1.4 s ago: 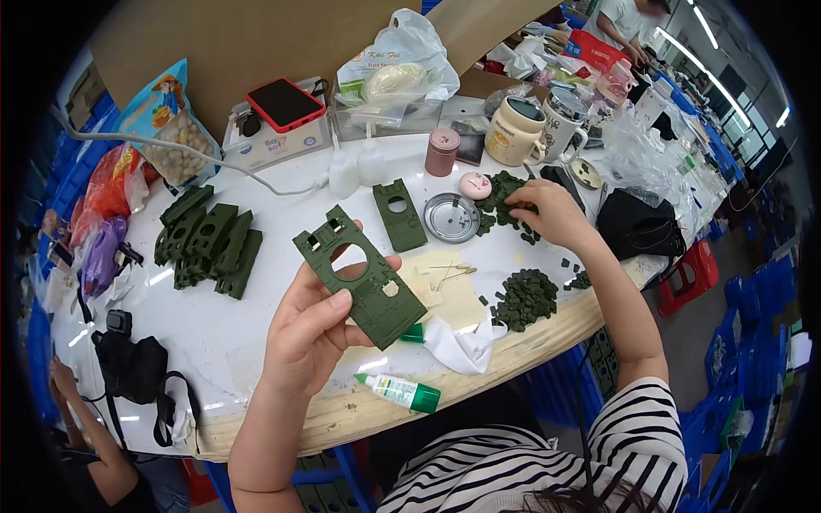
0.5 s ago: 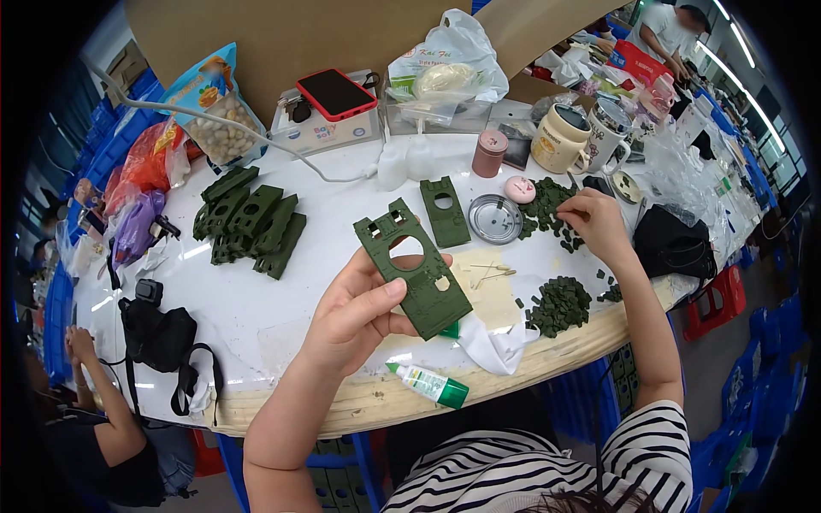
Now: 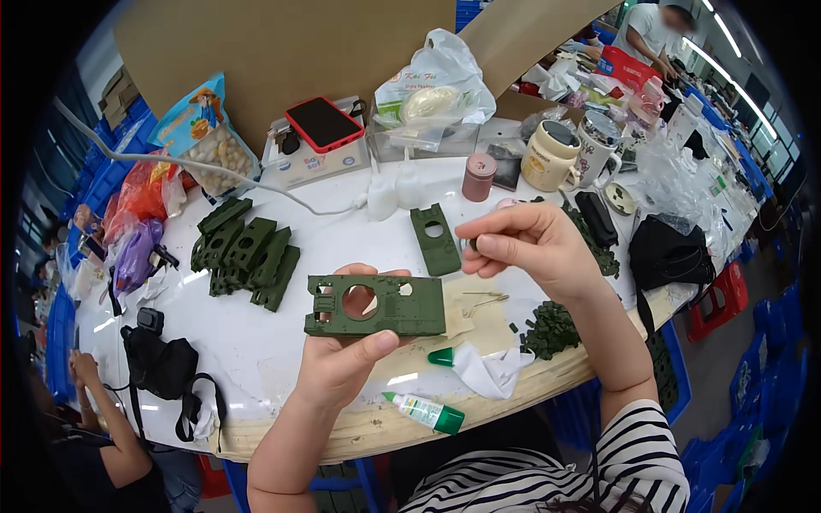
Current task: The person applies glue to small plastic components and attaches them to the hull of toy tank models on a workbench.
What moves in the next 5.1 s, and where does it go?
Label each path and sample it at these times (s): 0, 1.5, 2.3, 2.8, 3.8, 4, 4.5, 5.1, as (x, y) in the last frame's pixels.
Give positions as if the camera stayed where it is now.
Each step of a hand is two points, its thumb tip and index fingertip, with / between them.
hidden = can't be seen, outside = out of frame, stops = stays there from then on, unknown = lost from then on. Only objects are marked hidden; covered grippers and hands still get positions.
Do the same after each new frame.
green toy tank hull: (376, 305) (398, 323) (400, 324) (406, 332) (410, 339) (410, 340) (412, 341) (402, 327)
small green plastic hatch: (473, 242) (459, 300) (467, 288) (456, 302) (446, 309) (444, 310) (442, 312) hidden
left hand: (392, 336)/(373, 261) (432, 352)/(400, 288) (430, 356)/(398, 290) (437, 358)/(413, 300) (444, 360)/(419, 306) (444, 362)/(420, 308) (444, 363)/(420, 313) (429, 358)/(396, 290)
right hand: (484, 242)/(460, 231) (473, 305)/(465, 293) (474, 300)/(466, 277) (470, 307)/(461, 297) (458, 319)/(458, 313) (456, 318)/(457, 313) (454, 320)/(464, 312) (516, 298)/(527, 288)

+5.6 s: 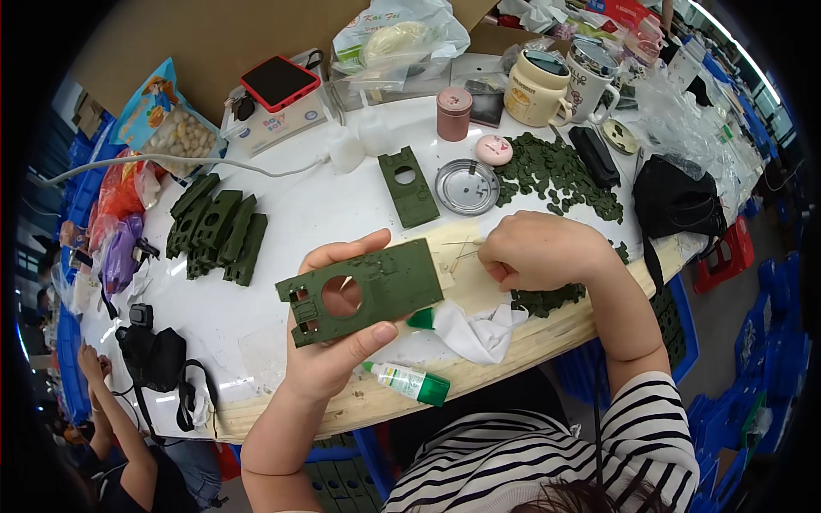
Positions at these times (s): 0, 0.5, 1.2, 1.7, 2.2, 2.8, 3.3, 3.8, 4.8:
green toy tank hull: (361, 291) (395, 327) (401, 327) (403, 317) (406, 315) (402, 317) (400, 317) (402, 317) (354, 298)
small green plastic piece: hidden hidden (445, 224) (430, 236) (395, 279) (375, 305) (375, 302) (378, 309) hidden
left hand: (393, 326)/(352, 240) (398, 374)/(408, 254) (402, 368)/(410, 263) (411, 357)/(417, 254) (418, 358)/(412, 263) (424, 355)/(416, 265) (424, 351)/(412, 262) (428, 354)/(420, 269) (361, 345)/(352, 227)
right hand: (514, 279)/(512, 270) (466, 258)/(472, 239) (449, 229)/(440, 225) (443, 238)/(436, 228) (413, 288)/(415, 278) (397, 313)/(401, 304) (396, 311)/(401, 302) (400, 312)/(411, 304) (399, 344)/(395, 235)

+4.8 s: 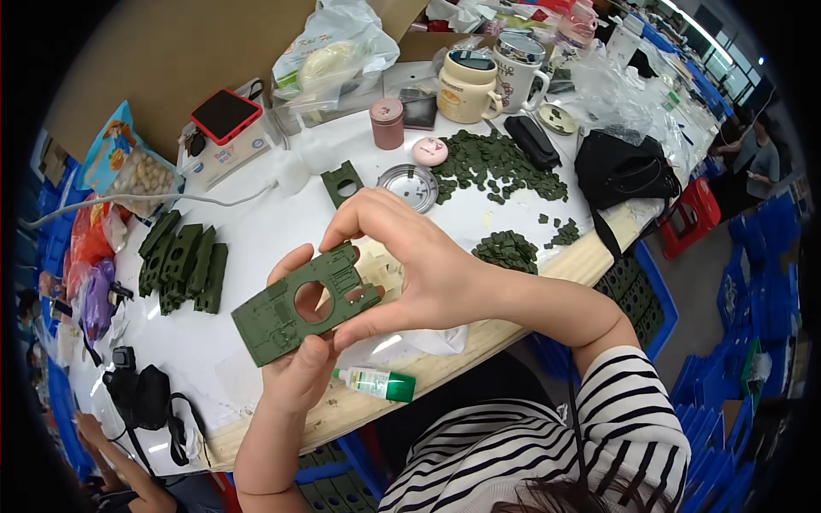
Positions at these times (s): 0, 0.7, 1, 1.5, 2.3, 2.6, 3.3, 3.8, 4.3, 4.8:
green toy tank hull: (305, 304) (302, 303) (303, 301) (278, 289) (299, 285) (302, 286) (305, 286) (302, 286) (293, 284) (296, 285)
small green plastic piece: hidden hidden hidden (361, 240) (357, 291) (357, 292) (359, 294) (355, 290) hidden hidden
left hand: (313, 342)/(300, 240) (310, 320)/(317, 245) (315, 315)/(319, 248) (319, 306)/(293, 242) (343, 305)/(324, 241) (347, 307)/(330, 244) (351, 307)/(333, 247) (345, 307)/(332, 249) (336, 307)/(326, 244) (341, 310)/(325, 241)
right hand: (354, 342)/(335, 241) (549, 224)/(553, 220) (554, 196)/(544, 185) (378, 236)/(361, 226) (373, 293)/(377, 283) (373, 297)/(378, 287) (379, 298)/(381, 287) (374, 296)/(368, 283) (374, 295)/(354, 290) (384, 300)/(359, 298)

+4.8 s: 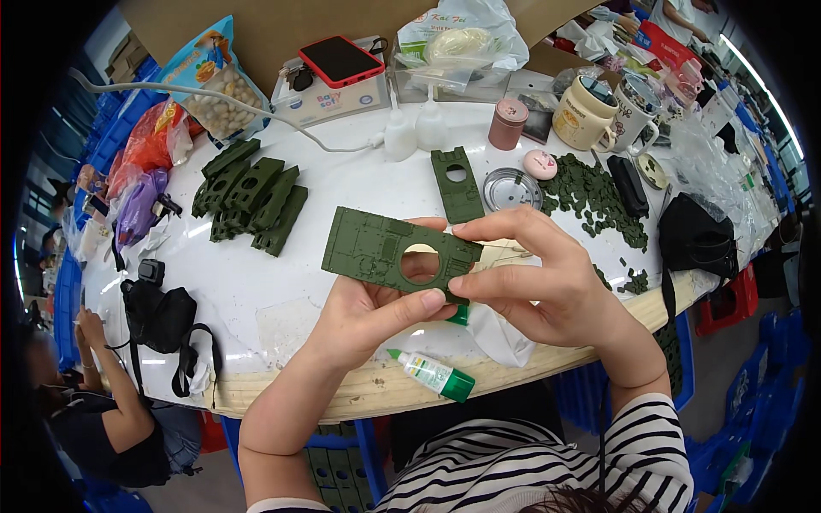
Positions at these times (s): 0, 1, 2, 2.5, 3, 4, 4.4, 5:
green toy tank hull: (402, 255) (349, 222) stops
green toy tank hull: hidden hidden hidden hidden (236, 193) (271, 217) (404, 260) (403, 263)
white and green glue bottle: (434, 376) (434, 376) (434, 376) (434, 376) (434, 376) (628, 379) (521, 257) (802, 287)
left hand: (444, 295)/(434, 219) (353, 231)/(347, 214) (352, 220)/(331, 208) (330, 191)/(312, 186) (255, 175)/(243, 177) (256, 248)/(240, 189) (386, 310)/(364, 197) (420, 317)/(405, 215)
right hand: (485, 296)/(468, 288) (498, 255)/(496, 244) (675, 494)/outside outside (452, 321)/(440, 351) (576, 397)/(638, 307) (534, 296)/(482, 256) unknown

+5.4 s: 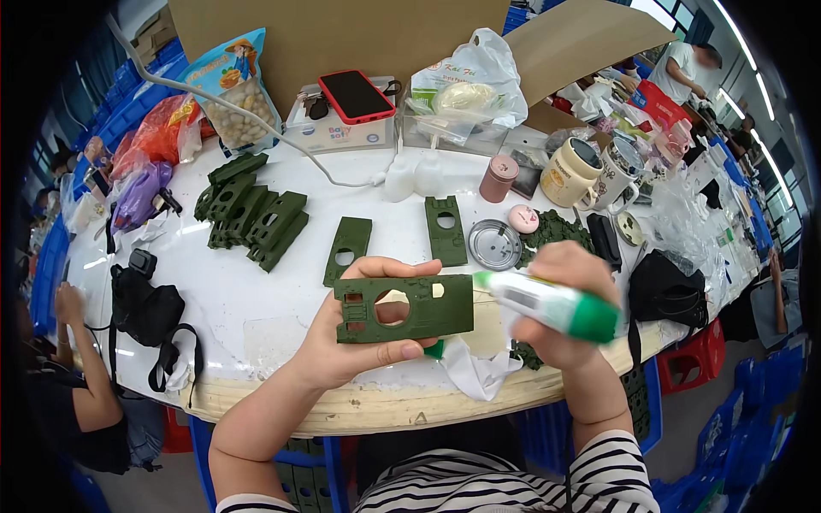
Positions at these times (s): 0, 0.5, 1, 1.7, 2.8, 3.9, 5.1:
white and green glue bottle: (549, 305) (525, 277) (518, 283) (520, 284) (522, 287) (516, 292) (508, 301)
right hand: (500, 336)/(536, 266) (512, 299)/(509, 263) (498, 304)/(497, 271) (499, 305)/(499, 271) (510, 309)/(504, 274) (495, 315)/(497, 279) (492, 333)/(497, 283)

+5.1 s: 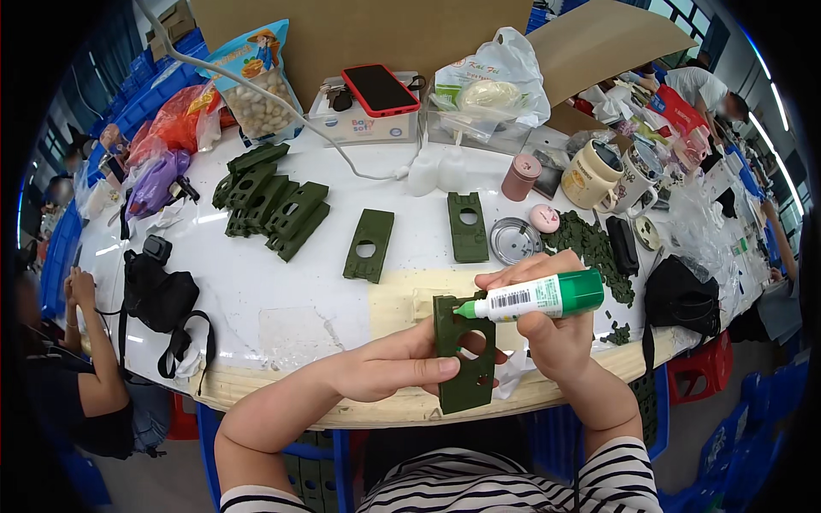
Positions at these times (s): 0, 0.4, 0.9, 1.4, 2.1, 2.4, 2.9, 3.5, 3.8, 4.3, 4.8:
white and green glue bottle: (531, 298) (529, 300) (529, 300) (529, 299) (526, 304) (526, 304) (525, 304) (560, 279) (560, 276) (555, 278) (553, 278)
right hand: (514, 329)/(519, 279) (508, 331)/(517, 282) (509, 331)/(517, 282) (509, 331)/(516, 283) (505, 341)/(514, 288) (503, 339)/(514, 289) (502, 340)/(515, 288) (566, 301)/(545, 264) (575, 288)/(542, 264) (566, 295)/(538, 261) (560, 296)/(539, 262)

